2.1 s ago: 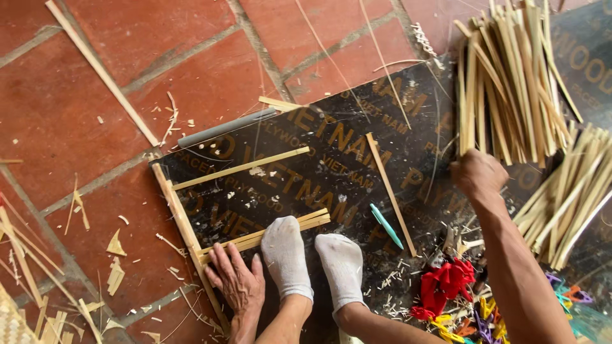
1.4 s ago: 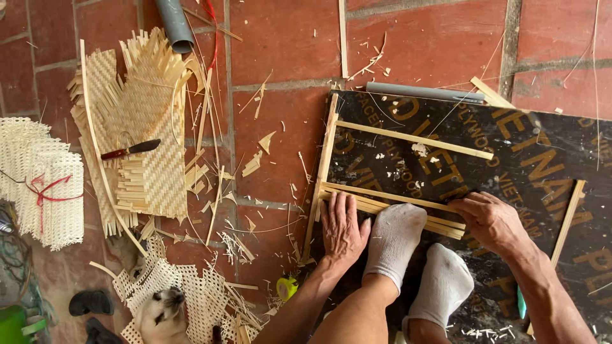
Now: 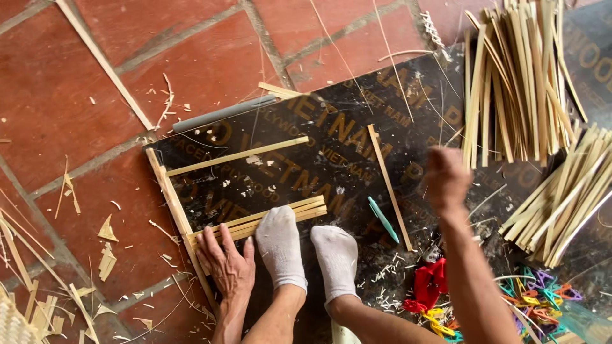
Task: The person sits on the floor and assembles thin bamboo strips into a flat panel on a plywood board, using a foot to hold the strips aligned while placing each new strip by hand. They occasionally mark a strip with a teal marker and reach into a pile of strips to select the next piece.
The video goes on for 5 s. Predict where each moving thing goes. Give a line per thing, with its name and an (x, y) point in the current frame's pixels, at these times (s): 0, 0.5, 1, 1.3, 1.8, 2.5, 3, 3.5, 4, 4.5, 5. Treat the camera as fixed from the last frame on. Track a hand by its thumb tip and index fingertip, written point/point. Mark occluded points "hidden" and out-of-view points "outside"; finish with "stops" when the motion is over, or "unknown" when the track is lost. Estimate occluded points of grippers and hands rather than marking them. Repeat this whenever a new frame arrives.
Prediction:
thin bamboo strip: (475, 100) (470, 85) (258, 195) (263, 195) (266, 194) (266, 200) (259, 200) (255, 209) (255, 209) hidden hidden
thin bamboo strip: hidden hidden hidden hidden hidden hidden hidden hidden (478, 88) (235, 171) (259, 186)
left hand: (250, 240)/(222, 224) (252, 236)/(223, 222) (254, 224)/(225, 213) (255, 224)/(225, 213) (255, 223)/(225, 212) (258, 225)/(228, 209) (255, 225)/(226, 208) (254, 236)/(223, 219) (258, 228)/(230, 214) (260, 219)/(227, 206) (263, 217)/(224, 205)
right hand: (423, 155)/(426, 155) (454, 152)/(453, 153) (301, 191)/(304, 189) (303, 182)/(305, 183) (301, 177)/(299, 182) (306, 190)/(302, 186) (304, 191)/(299, 187) (425, 150)/(421, 157) (459, 157)/(462, 163) (295, 185)/(285, 176) (291, 174)/(286, 171)

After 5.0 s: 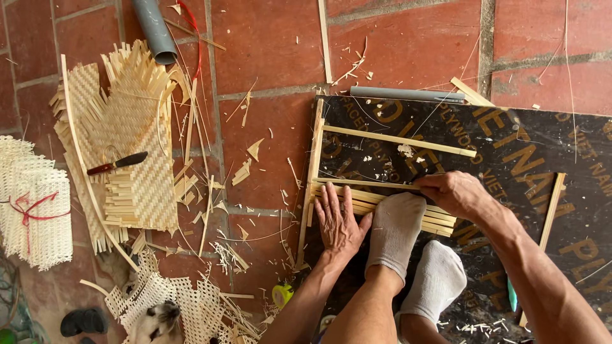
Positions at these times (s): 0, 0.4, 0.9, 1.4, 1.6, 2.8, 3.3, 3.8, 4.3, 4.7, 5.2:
thin bamboo strip: (382, 184) (389, 192) (372, 200) (372, 200) (372, 200) hidden hidden hidden hidden hidden hidden
thin bamboo strip: hidden hidden hidden outside outside (385, 196) (389, 199) (389, 199) hidden hidden hidden
thin bamboo strip: hidden hidden hidden hidden hidden hidden outside (468, 178) (387, 185) (390, 187) (386, 189)
left hand: (370, 214)/(343, 185) (371, 217)/(340, 186) (360, 222)/(341, 191) (358, 217)/(339, 189) (361, 215)/(340, 188) (368, 214)/(354, 186) (360, 220)/(352, 194) (368, 211)/(351, 185) (370, 210)/(347, 183) (371, 210)/(346, 179) (362, 203)/(348, 177)
right hand: (423, 190)/(417, 184) (451, 203)/(452, 197) (515, 220)/(509, 217) outside outside (431, 207)/(432, 202) outside (523, 233)/(518, 225) (439, 197)/(426, 187) (437, 197)/(436, 192) (431, 198)/(432, 196)

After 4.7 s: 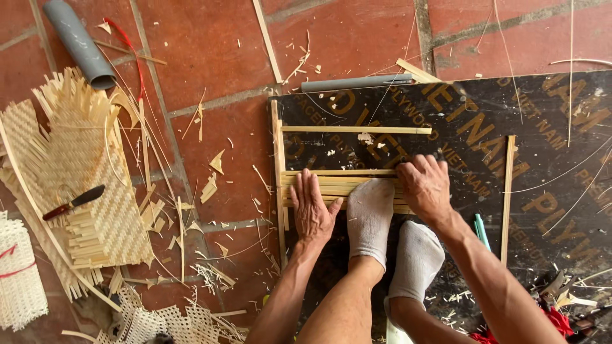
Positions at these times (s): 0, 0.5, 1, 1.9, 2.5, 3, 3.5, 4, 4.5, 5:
thin bamboo strip: hidden hidden hidden (354, 153) (350, 160) (345, 169) (334, 175) (334, 175) hidden hidden
orange-tinted bamboo strip: hidden hidden hidden hidden hidden hidden outside outside (354, 153) (351, 154)
left hand: (342, 198)/(312, 172) (333, 193)/(315, 170) (324, 202)/(306, 177) (337, 182)/(305, 163) (340, 185)/(308, 164) (335, 188)/(305, 168) (324, 196)/(296, 172) (327, 194)/(298, 170) (337, 182)/(309, 162) (342, 183)/(312, 164)
right hand: (400, 173)/(399, 169) (395, 176)/(395, 174) (545, 184)/(534, 175) (422, 159)/(414, 154) (412, 159)/(400, 152) (407, 181)/(397, 169) (564, 168)/(555, 165) outside (402, 158)/(391, 151) (396, 152)/(385, 149)

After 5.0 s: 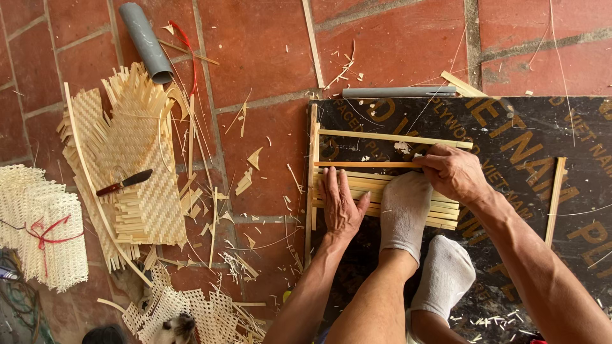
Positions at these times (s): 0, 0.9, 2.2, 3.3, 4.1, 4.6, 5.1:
orange-tinted bamboo strip: (381, 164) (380, 177) hidden hidden hidden hidden hidden
tan bamboo strip: hidden hidden hidden hidden outside (488, 131) (384, 155)
right hand: (428, 167)/(416, 163) (452, 187)/(453, 184) (449, 171)/(436, 164) (450, 173)/(447, 166) outside (552, 168)/(546, 156) (423, 154)/(417, 149)

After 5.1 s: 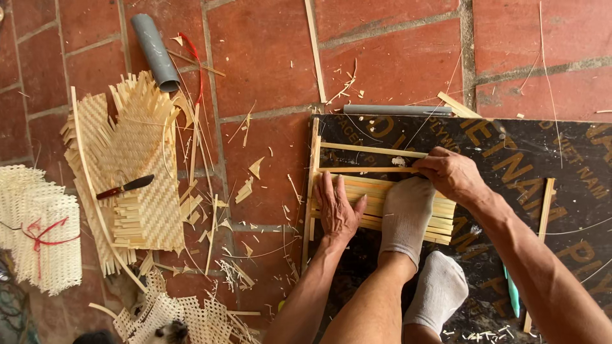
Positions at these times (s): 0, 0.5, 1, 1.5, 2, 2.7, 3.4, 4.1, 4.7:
tan bamboo strip: (382, 169) (389, 177) (379, 181) (379, 181) (379, 181) hidden hidden hidden hidden
tan bamboo strip: hidden hidden hidden outside (584, 149) (390, 168) (392, 171) (383, 174) (383, 174)
pale greenish bamboo strip: hidden hidden hidden outside (570, 159) (582, 159) (582, 159) (582, 159) (405, 158)
left hand: (365, 195)/(338, 175) (368, 198)/(345, 174) (357, 198)/(340, 173) (356, 198)/(338, 173) (361, 198)/(342, 173) (369, 191)/(344, 167) (371, 194)/(345, 168) (361, 195)/(346, 169) (368, 186)/(346, 163)
right hand: (419, 170)/(415, 165) (457, 183)/(456, 179) (493, 190)/(493, 183) outside outside/(608, 222) (461, 173)/(456, 167) (454, 179)/(456, 171) (527, 190)/(532, 185) (479, 183)/(475, 178)

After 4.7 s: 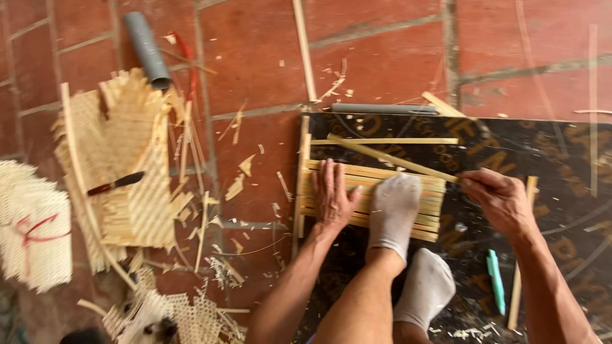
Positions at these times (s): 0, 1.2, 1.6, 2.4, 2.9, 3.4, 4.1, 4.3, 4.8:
long yellow bamboo strip: (384, 141) (384, 141) (384, 141) (394, 125) (419, 115) stops
pale greenish bamboo strip: (396, 160) (378, 172) (375, 171) (373, 181) (373, 181) (373, 181) hidden hidden hidden
thin bamboo strip: hidden hidden hidden hidden hidden (588, 159) (383, 162) (380, 163) (372, 173)
left hand: (360, 187)/(338, 164) (364, 193)/(346, 166) (356, 191)/(337, 163) (336, 199)/(319, 172) (334, 203)/(315, 175) (353, 187)/(332, 165) (366, 190)/(340, 166) (365, 192)/(341, 165) (357, 192)/(334, 165)
right hand: (469, 185)/(465, 180) (430, 180)/(432, 176) (420, 182)/(420, 172) (426, 137)/(429, 136) outside outside/(608, 235) (439, 164)/(436, 160) (441, 166)/(438, 161) (433, 184)/(433, 178)

